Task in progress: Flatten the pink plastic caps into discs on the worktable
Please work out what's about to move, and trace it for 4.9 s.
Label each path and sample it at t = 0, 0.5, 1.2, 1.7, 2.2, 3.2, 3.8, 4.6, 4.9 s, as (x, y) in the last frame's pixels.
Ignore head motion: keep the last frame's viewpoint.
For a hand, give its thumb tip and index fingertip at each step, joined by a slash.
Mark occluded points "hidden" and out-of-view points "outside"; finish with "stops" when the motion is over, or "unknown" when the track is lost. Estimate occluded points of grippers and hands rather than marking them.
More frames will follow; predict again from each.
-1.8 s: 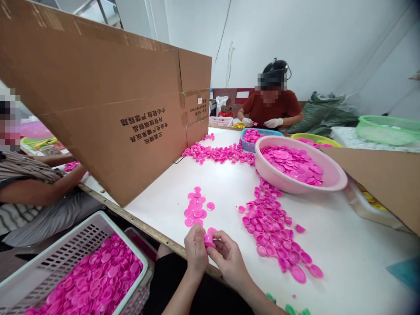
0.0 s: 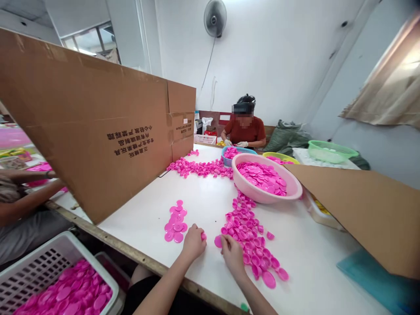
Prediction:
pink plastic disc: (219, 241) (202, 235) (210, 238) (193, 247) hidden hidden hidden hidden hidden
pink plastic disc: hidden hidden hidden hidden (192, 244) (225, 249) (213, 233) (216, 236) (203, 239)
left hand: (202, 237)/(204, 236) (201, 240)/(202, 229) (203, 218)/(205, 219) (194, 218)/(195, 222) unknown
right hand: (221, 236)/(219, 237) (205, 232)/(205, 233) (207, 236)/(210, 237) (198, 232)/(197, 233) (194, 232)/(191, 231) (229, 241)/(224, 239) (216, 231)/(216, 228) (217, 236)/(217, 231) (219, 235)/(220, 233)

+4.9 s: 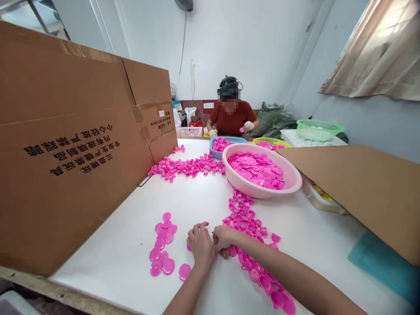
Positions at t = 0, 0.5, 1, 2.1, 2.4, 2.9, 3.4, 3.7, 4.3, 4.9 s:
pink plastic disc: (199, 267) (165, 290) hidden hidden hidden hidden hidden hidden hidden hidden
pink plastic disc: (185, 272) (185, 272) (214, 267) (208, 248) (209, 251) (205, 251) (208, 251) (189, 260) (139, 287) hidden
pink plastic disc: (189, 247) (189, 247) (189, 247) (189, 247) (189, 247) (189, 247) (189, 247) (189, 247) (189, 247) (216, 270)
left hand: (206, 231)/(208, 225) (156, 266)/(160, 277) (203, 251)/(209, 239) (208, 254)/(206, 252) (214, 262)/(209, 256) (202, 239)/(204, 251) (201, 234)/(200, 233) (202, 234)/(203, 225) (137, 268)/(137, 265) (206, 262)/(210, 250)
right hand: (218, 253)/(218, 251) (186, 265)/(182, 267) (221, 283)/(213, 277) (209, 245)/(208, 245) (210, 248)/(209, 246) (208, 248)/(208, 246) (210, 254)/(209, 249) (210, 255)/(212, 251) (186, 250)/(179, 246) (218, 274)/(211, 274)

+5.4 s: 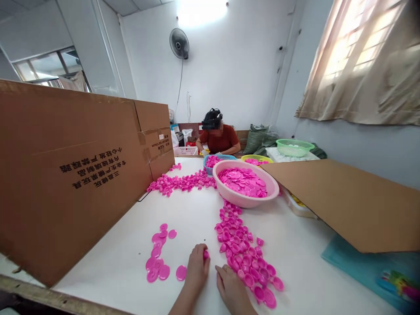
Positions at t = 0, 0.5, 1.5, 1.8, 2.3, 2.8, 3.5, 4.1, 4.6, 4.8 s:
pink plastic disc: (181, 273) (181, 273) (181, 273) (181, 273) (182, 271) (182, 269) (216, 289) (203, 250) (199, 259) (198, 260)
pink plastic cap: hidden hidden hidden hidden hidden hidden (210, 243) (196, 260) hidden hidden
left hand: (206, 258)/(209, 251) (202, 258)/(200, 244) (196, 243)/(197, 237) (195, 242)/(198, 237) (192, 241)/(196, 249) (103, 303)/(102, 293) (209, 248)/(209, 238) (197, 261)/(196, 247) stops
right hand: (219, 276)/(214, 269) (204, 247)/(201, 249) (205, 259)/(204, 259) (203, 258)/(205, 258) (194, 257)/(194, 260) (187, 286)/(179, 267) (216, 303)/(210, 287) (206, 248)/(202, 253) (202, 259)/(197, 253) (200, 262)/(199, 253)

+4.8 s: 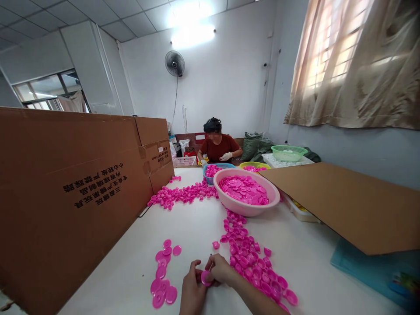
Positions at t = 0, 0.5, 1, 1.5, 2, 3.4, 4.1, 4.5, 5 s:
pink plastic disc: (206, 278) (207, 274) (201, 281) (194, 290) hidden hidden hidden hidden hidden
pink plastic disc: (177, 250) (177, 250) (177, 250) (177, 250) (177, 250) (215, 272) (218, 276) (214, 279) hidden
pink plastic cap: (216, 245) (216, 245) (216, 245) (216, 245) (205, 268) hidden hidden hidden hidden
left hand: (209, 277)/(203, 262) (199, 255)/(200, 259) (200, 255)/(202, 251) (193, 259)/(193, 261) (142, 289)/(143, 277) (211, 263)/(213, 265) (208, 251)/(209, 248) (209, 251)/(210, 256) (95, 314)/(89, 308)
right hand: (209, 280)/(207, 269) (207, 278)/(205, 267) (210, 277)/(208, 269) (200, 274)/(201, 276) (206, 269)/(200, 261) (213, 265)/(214, 269) (215, 271)/(218, 267) (211, 266)/(216, 270) (213, 243)/(216, 235)

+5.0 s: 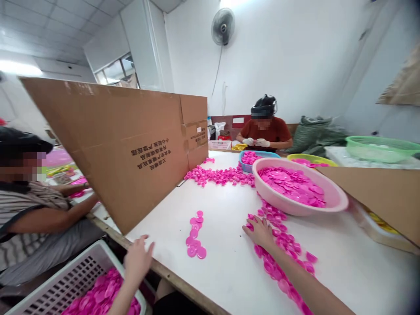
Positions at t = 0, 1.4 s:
pink plastic disc: (201, 253) (222, 255)
left hand: (152, 243)/(148, 237) (218, 254)/(221, 253)
right hand: (245, 226)/(248, 220) (229, 255)/(222, 249)

